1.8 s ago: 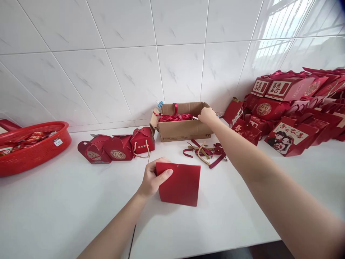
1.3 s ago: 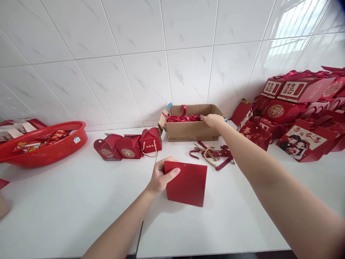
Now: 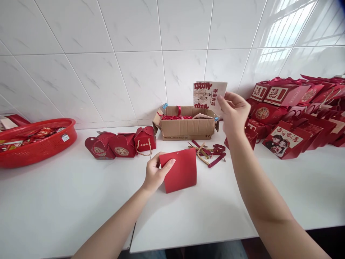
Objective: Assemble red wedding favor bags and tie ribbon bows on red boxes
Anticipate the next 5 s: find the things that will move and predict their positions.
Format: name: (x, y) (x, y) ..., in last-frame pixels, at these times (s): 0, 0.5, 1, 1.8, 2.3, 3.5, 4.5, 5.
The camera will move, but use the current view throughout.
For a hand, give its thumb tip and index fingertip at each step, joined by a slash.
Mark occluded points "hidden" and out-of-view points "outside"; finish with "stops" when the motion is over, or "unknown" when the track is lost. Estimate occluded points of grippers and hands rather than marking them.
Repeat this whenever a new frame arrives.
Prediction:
plain red favor box: (180, 170) (181, 172) (180, 173) (180, 173) (181, 173) (181, 173) (154, 156) (155, 156)
white printed wedding card: (209, 97) (183, 151) (182, 168) (180, 168) (180, 166) (180, 165) (152, 148) (153, 149)
left hand: (174, 160)/(170, 163) (171, 167)/(172, 158) (170, 164)/(168, 150) (171, 159)/(169, 155) (171, 160)/(169, 154) (172, 160)/(169, 155) (149, 145)/(143, 144) (150, 146)/(143, 145)
right hand: (220, 97)/(218, 92) (188, 137)/(179, 135) (179, 154)/(175, 155) (184, 156)/(181, 159) (184, 155)/(181, 156) (185, 155)/(184, 157) (197, 149)/(195, 148) (195, 151)/(191, 150)

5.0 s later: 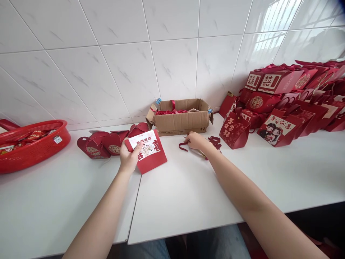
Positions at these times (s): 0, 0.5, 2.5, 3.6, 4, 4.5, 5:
plain red favor box: (148, 153) (150, 154) (161, 197) (165, 166) (173, 169) (183, 163) (182, 166)
white printed wedding card: (146, 145) (148, 147) (161, 185) (165, 158) (174, 162) (182, 156) (181, 160)
dark red handle strap: (183, 145) (179, 126) (133, 168) (150, 154) (164, 153) (175, 141) (170, 143)
left hand: (143, 143)/(136, 142) (146, 144)/(139, 145) (146, 177)/(151, 166) (163, 154)/(159, 150) (170, 161)/(161, 146) (177, 149)/(177, 149) (173, 149)/(172, 148)
right hand: (190, 145)/(186, 145) (185, 128)/(182, 128) (153, 172)/(147, 176) (164, 151)/(161, 147) (177, 155)/(173, 149) (187, 145)/(184, 141) (183, 152)/(182, 148)

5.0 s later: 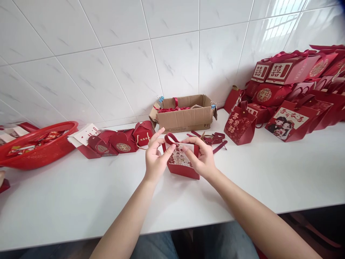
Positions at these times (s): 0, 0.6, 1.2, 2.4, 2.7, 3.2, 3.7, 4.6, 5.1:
plain red favor box: (183, 161) (181, 163) (180, 165) (180, 165) (180, 165) (181, 165) (181, 165) (177, 166) (178, 167)
white printed wedding card: (182, 155) (180, 158) (178, 162) (179, 162) (179, 160) (181, 161) (181, 162) (177, 165) (178, 162)
dark red handle strap: (171, 139) (169, 143) (171, 142) (171, 146) (172, 143) (174, 141) (173, 142) (171, 148) (172, 146)
left hand: (174, 145)/(173, 144) (175, 149)/(176, 148) (175, 149)/(175, 148) (175, 151)/(174, 152) (175, 151)/(166, 150) (176, 153)/(175, 150) (177, 154)/(175, 151) (174, 155)/(173, 146) (175, 153)/(167, 141)
right hand: (184, 148)/(182, 144) (182, 152)/(180, 147) (181, 153)/(181, 148) (180, 151)/(182, 150) (180, 151)/(183, 150) (181, 150)/(184, 151) (183, 152)/(182, 151) (180, 157)/(181, 151) (179, 154)/(180, 152)

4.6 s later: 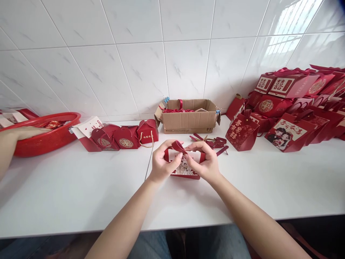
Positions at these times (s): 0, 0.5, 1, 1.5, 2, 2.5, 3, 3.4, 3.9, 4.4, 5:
dark red handle strap: (178, 146) (179, 145) (179, 145) (179, 145) (179, 145) (179, 145) (179, 145) (180, 142) (185, 142) stops
left hand: (181, 153)/(181, 145) (182, 152)/(175, 140) (182, 151)/(174, 141) (182, 151)/(174, 141) (186, 158)/(173, 141) (182, 152)/(173, 142) (182, 151)/(174, 141) (182, 142)/(182, 143) (187, 142)/(188, 143) (183, 148)/(182, 144) (182, 148)/(176, 142)

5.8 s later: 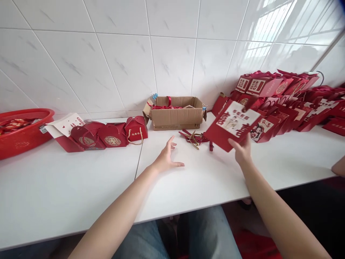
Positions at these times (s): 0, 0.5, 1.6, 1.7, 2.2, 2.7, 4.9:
plain red favor box: (231, 127) (237, 137) (235, 118) (235, 117) (238, 116) stops
white printed wedding card: (237, 119) (239, 131) (235, 114) (236, 113) stops
dark red handle strap: (245, 107) (246, 119) hidden hidden hidden hidden hidden
red favor bag with gold lettering: (224, 127) (224, 127) (224, 127) (224, 127) (211, 114) (218, 122) (221, 118)
left hand: (185, 167)/(173, 137) (185, 165)/(177, 139) (184, 165)/(178, 140) (184, 165)/(179, 140) (185, 165)/(181, 140) (183, 164)/(181, 142) unknown
right hand: (230, 139)/(238, 129) (232, 147)/(247, 138) (227, 126)/(248, 123) (225, 125)/(247, 120) (207, 126)/(222, 116) (214, 134)/(227, 127) (212, 124)/(216, 116)

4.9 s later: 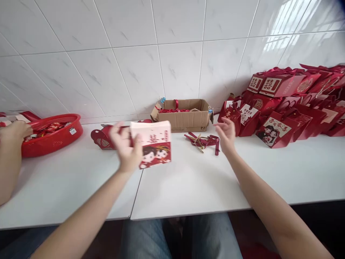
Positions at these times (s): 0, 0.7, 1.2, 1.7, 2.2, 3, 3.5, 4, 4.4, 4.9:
cartoon couple favor box with white flap: hidden (182, 156) (172, 147) (172, 147) (179, 154) (181, 155) (181, 157) (182, 157) (178, 158) (178, 158)
tan handle strap: (199, 144) (199, 144) (199, 144) (198, 144) (190, 133) (177, 151) (181, 145) (187, 142) (180, 150) (176, 151)
right hand: (216, 128)/(221, 120) (191, 144)/(191, 142) (209, 134)/(205, 132) (200, 153)/(201, 152) (197, 146)/(197, 146) (194, 150)/(191, 151) (195, 149)/(194, 152) (195, 150)/(194, 154) (192, 154)/(191, 159) (191, 154)/(190, 159)

